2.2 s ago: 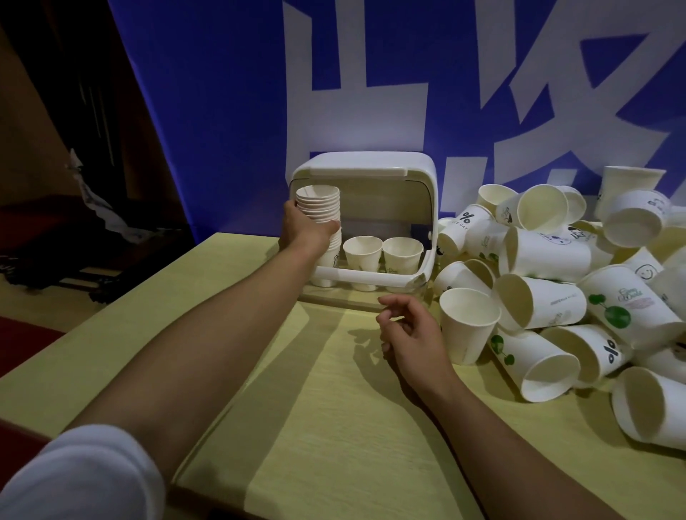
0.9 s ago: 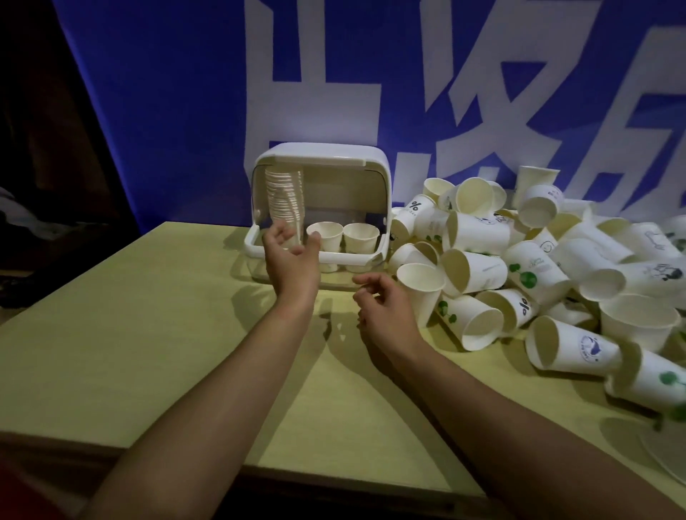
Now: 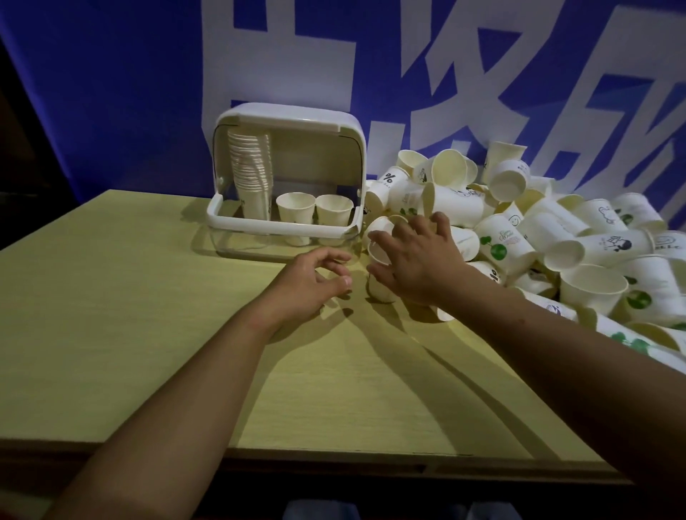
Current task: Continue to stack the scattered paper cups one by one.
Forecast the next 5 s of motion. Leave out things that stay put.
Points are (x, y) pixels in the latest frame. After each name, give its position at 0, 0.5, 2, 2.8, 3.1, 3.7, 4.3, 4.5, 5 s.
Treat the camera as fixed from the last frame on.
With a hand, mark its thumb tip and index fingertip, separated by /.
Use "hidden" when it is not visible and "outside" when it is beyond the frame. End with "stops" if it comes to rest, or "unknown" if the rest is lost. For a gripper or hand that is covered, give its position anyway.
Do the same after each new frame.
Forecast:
white paper cup with small black print: (383, 272) (366, 278) (501, 312) (544, 341) (550, 347) (559, 363) (540, 336) (542, 338) (560, 359)
paper cup with green lettering: (461, 243) (461, 243) (516, 260) hidden hidden hidden hidden hidden hidden
paper cup with green leaves: (653, 388) (653, 388) (653, 388) (659, 394) (641, 406) (623, 312) hidden hidden hidden
paper cup with green leaves: (650, 289) (650, 289) (650, 289) (650, 289) (650, 289) (650, 289) (651, 285) (635, 279) (683, 254)
left hand: (350, 277)/(354, 255) (388, 309)/(374, 249) (544, 312)/(501, 213) (579, 354)/(557, 287) (584, 357)/(568, 291) (600, 379)/(590, 280) (582, 341)/(545, 280) (581, 345)/(547, 280) (597, 373)/(584, 297)
right hand: (367, 261)/(375, 231) (359, 269)/(357, 239) (557, 281)/(558, 241) (653, 393)/outside (632, 429)/(628, 342) (618, 334)/(670, 279) (650, 280)/(672, 237) (619, 285)/(657, 242) (679, 262)/outside

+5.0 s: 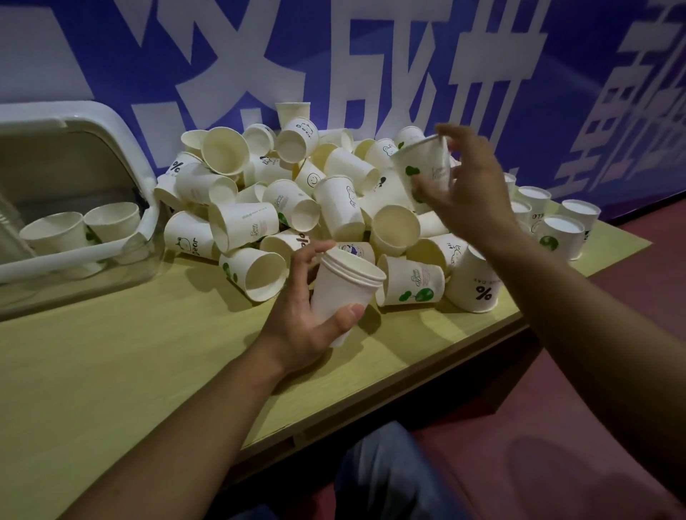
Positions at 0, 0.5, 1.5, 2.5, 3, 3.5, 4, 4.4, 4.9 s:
white paper cup with small black print: (343, 300) (340, 305) (332, 297) (326, 293) (318, 288) (320, 289) (329, 300) (326, 302) (288, 293)
paper cup with green leaves: (424, 172) (357, 236) hidden hidden hidden hidden hidden hidden hidden
paper cup with green leaves: (411, 282) (411, 282) (417, 317) (333, 246) hidden hidden hidden hidden hidden
paper cup with cartoon girl: (384, 193) (384, 193) (384, 193) (384, 193) (384, 216) (398, 190) (356, 228) (349, 244) hidden
paper cup with blue logo: (357, 254) (357, 254) (357, 254) (357, 254) (357, 254) (357, 254) (357, 254) (357, 254) (357, 297)
left hand: (360, 304)/(335, 239) (367, 306)/(323, 219) (351, 294)/(320, 229) (347, 289)/(305, 210) (338, 283)/(300, 212) (339, 284)/(300, 210) (357, 295)/(316, 214) (352, 289)/(318, 214) (308, 280)/(266, 202)
right hand: (413, 181)/(438, 129) (363, 253)/(390, 203) (395, 328)/(398, 266) (351, 260)/(353, 220) (385, 224)/(385, 174) (396, 162)/(405, 132) (359, 200)/(341, 171) (342, 251)/(323, 218) (368, 279)/(347, 233)

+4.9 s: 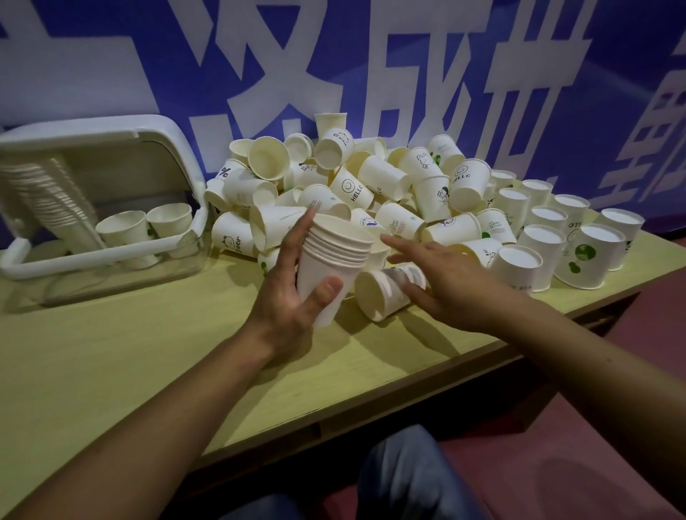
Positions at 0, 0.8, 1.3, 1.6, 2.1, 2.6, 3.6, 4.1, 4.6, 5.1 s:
white paper cup with small black print: (325, 285) (291, 311) (286, 309) (278, 302) (277, 302) (287, 311) (202, 287) (200, 297) (206, 298) (183, 288)
paper cup with blue logo: (388, 292) (377, 215) (301, 239) hidden hidden hidden hidden hidden hidden hidden
paper cup with rabbit and HI print: (372, 247) (372, 247) (372, 247) (372, 247) (356, 259) (333, 208) hidden hidden hidden hidden
paper cup with green lettering and leaves: (279, 226) (279, 226) (279, 226) (279, 226) (279, 226) (279, 226) (279, 226) (262, 215) (215, 203) hidden
paper cup with green leaves: (270, 263) (270, 263) (270, 263) (270, 263) (270, 263) (270, 263) (270, 263) (270, 263) (270, 263) (249, 280)
left hand: (343, 275)/(309, 203) (306, 301)/(275, 230) (304, 297)/(264, 226) (294, 288)/(251, 222) (293, 286)/(252, 221) (307, 303)/(272, 229) (216, 269)/(168, 208) (211, 264)/(175, 217) (225, 269)/(182, 210) (185, 251)/(140, 212)
right hand: (398, 278)/(379, 234) (375, 225)/(397, 163) (315, 269)/(326, 224) (343, 254)/(346, 222) (348, 249)/(357, 221) (356, 186)/(354, 148) (272, 224)/(252, 186) (257, 234)/(236, 194) (211, 200)/(221, 158) (236, 270)/(236, 251)

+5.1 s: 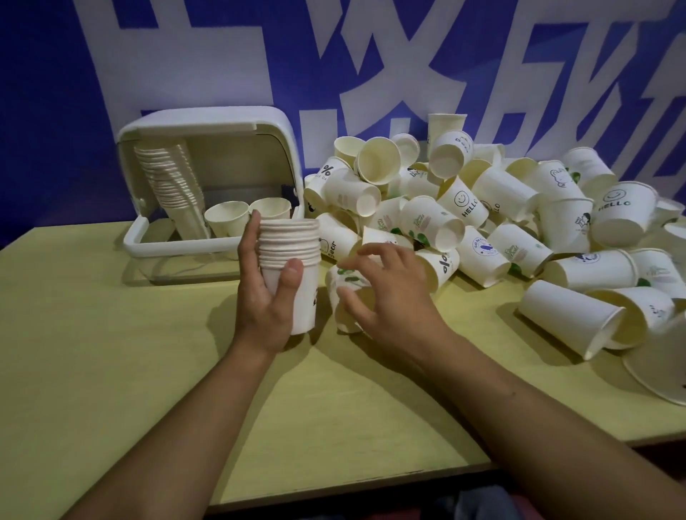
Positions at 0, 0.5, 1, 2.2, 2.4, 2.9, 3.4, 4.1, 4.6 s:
white paper cup with small black print: (289, 297) (294, 301) (322, 321) (337, 330) (336, 330) (337, 335) (339, 337) (319, 319) (319, 319)
paper cup with green leaves: (349, 295) (356, 287) (398, 231) hidden hidden hidden hidden hidden hidden
paper cup with green leaves: (432, 223) (432, 223) hidden (429, 215) (408, 203) (385, 238) (407, 226) hidden hidden
paper cup with percent sign: (436, 268) (436, 268) (436, 268) (436, 268) (436, 268) hidden hidden (416, 269) (400, 278)
left hand: (298, 259)/(258, 211) (304, 262)/(265, 213) (335, 289)/(316, 221) (358, 305)/(346, 235) (356, 301)/(344, 232) (361, 312)/(350, 238) (363, 315)/(353, 240) (332, 281)/(296, 210) (333, 281)/(297, 212)
right hand: (341, 284)/(339, 261) (348, 303)/(358, 261) (421, 224)/(442, 179) (423, 228)/(447, 201) (413, 226)/(440, 198) (396, 265)/(393, 199) (410, 234)/(441, 174) (411, 246)/(409, 231) (376, 291)/(391, 270)

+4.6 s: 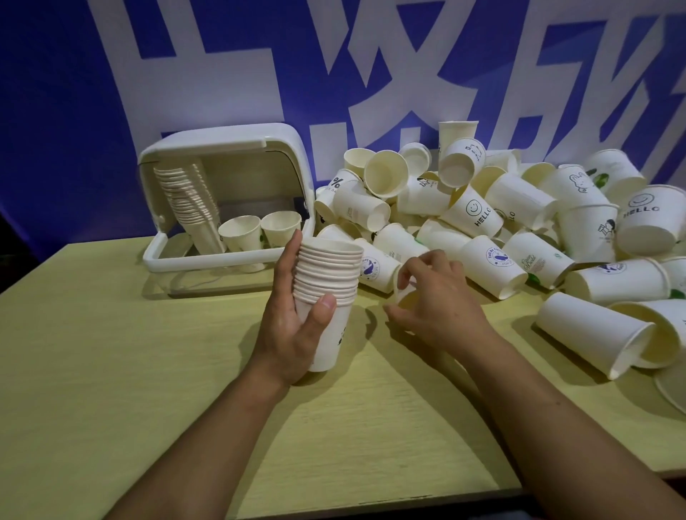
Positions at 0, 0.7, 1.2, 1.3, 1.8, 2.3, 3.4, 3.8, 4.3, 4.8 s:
white paper cup with small black print: (322, 335) (337, 352) (333, 343) (322, 335) (303, 321) (316, 332) (319, 336) (319, 336) (319, 337) (334, 349)
paper cup with percent sign: (407, 292) (402, 265) (363, 256) hidden hidden hidden hidden hidden hidden hidden
paper cup with blue logo: (376, 267) (376, 267) (376, 267) (376, 267) (362, 271) (391, 257) hidden hidden hidden hidden
paper cup with blue logo: (493, 267) (493, 267) (493, 267) (493, 267) (493, 267) (493, 267) (489, 254) (461, 265) (442, 261) (400, 224)
left hand: (336, 297)/(300, 229) (362, 331)/(349, 253) (353, 310)/(331, 240) (339, 297)/(309, 232) (316, 280)/(278, 224) (330, 294)/(302, 229) (338, 302)/(311, 236) (339, 300)/(311, 235) (339, 302)/(311, 234) (361, 325)/(346, 249)
right hand: (384, 305)/(400, 282) (446, 247)/(431, 205) (412, 248)/(386, 227) (400, 252)/(395, 228) (360, 288)/(368, 248) (389, 273)/(408, 206) (451, 274)/(465, 242) (443, 276)/(463, 237) (427, 269)/(453, 230) (405, 245)/(443, 199)

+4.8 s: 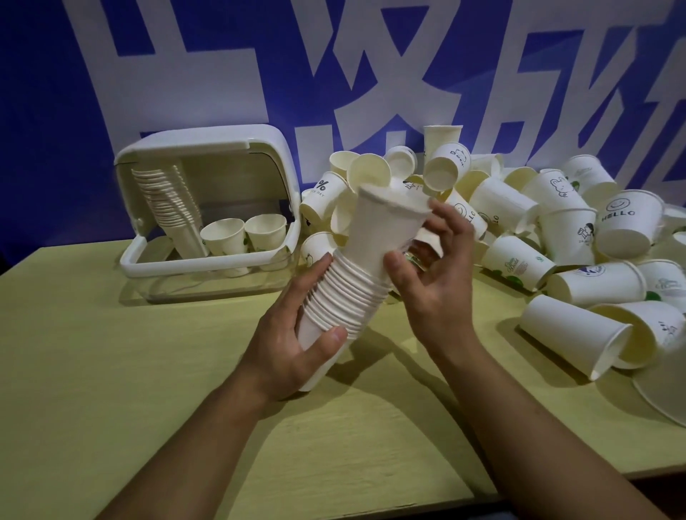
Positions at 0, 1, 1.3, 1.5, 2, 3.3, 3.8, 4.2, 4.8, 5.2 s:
white paper cup with small black print: (318, 356) (355, 377) (381, 402) (380, 398) (403, 371) (519, 367) (507, 370) (493, 370) (532, 399) (521, 393)
paper cup with yellow star: (576, 337) (565, 340) (546, 343) (561, 316) (562, 215) (635, 253) hidden hidden hidden hidden
paper cup with percent sign: (665, 386) (665, 386) (665, 386) (665, 386) (665, 386) (665, 386) (638, 371) (644, 365) (665, 254) (605, 270)
left hand: (346, 331)/(330, 254) (387, 335)/(366, 252) (418, 354)/(399, 261) (417, 353)/(397, 258) (432, 340)/(422, 255) (562, 327)/(532, 247) (543, 328)/(524, 249) (525, 330)/(510, 251) (576, 373)/(567, 278) (563, 355)/(551, 266)
right hand: (389, 250)/(427, 203) (543, 319)/(554, 285) (523, 346)/(524, 296) (522, 306)/(554, 235) (523, 241)/(582, 175) outside (663, 387)/(667, 338) (656, 400)/(656, 310) outside (682, 307)/(655, 251)

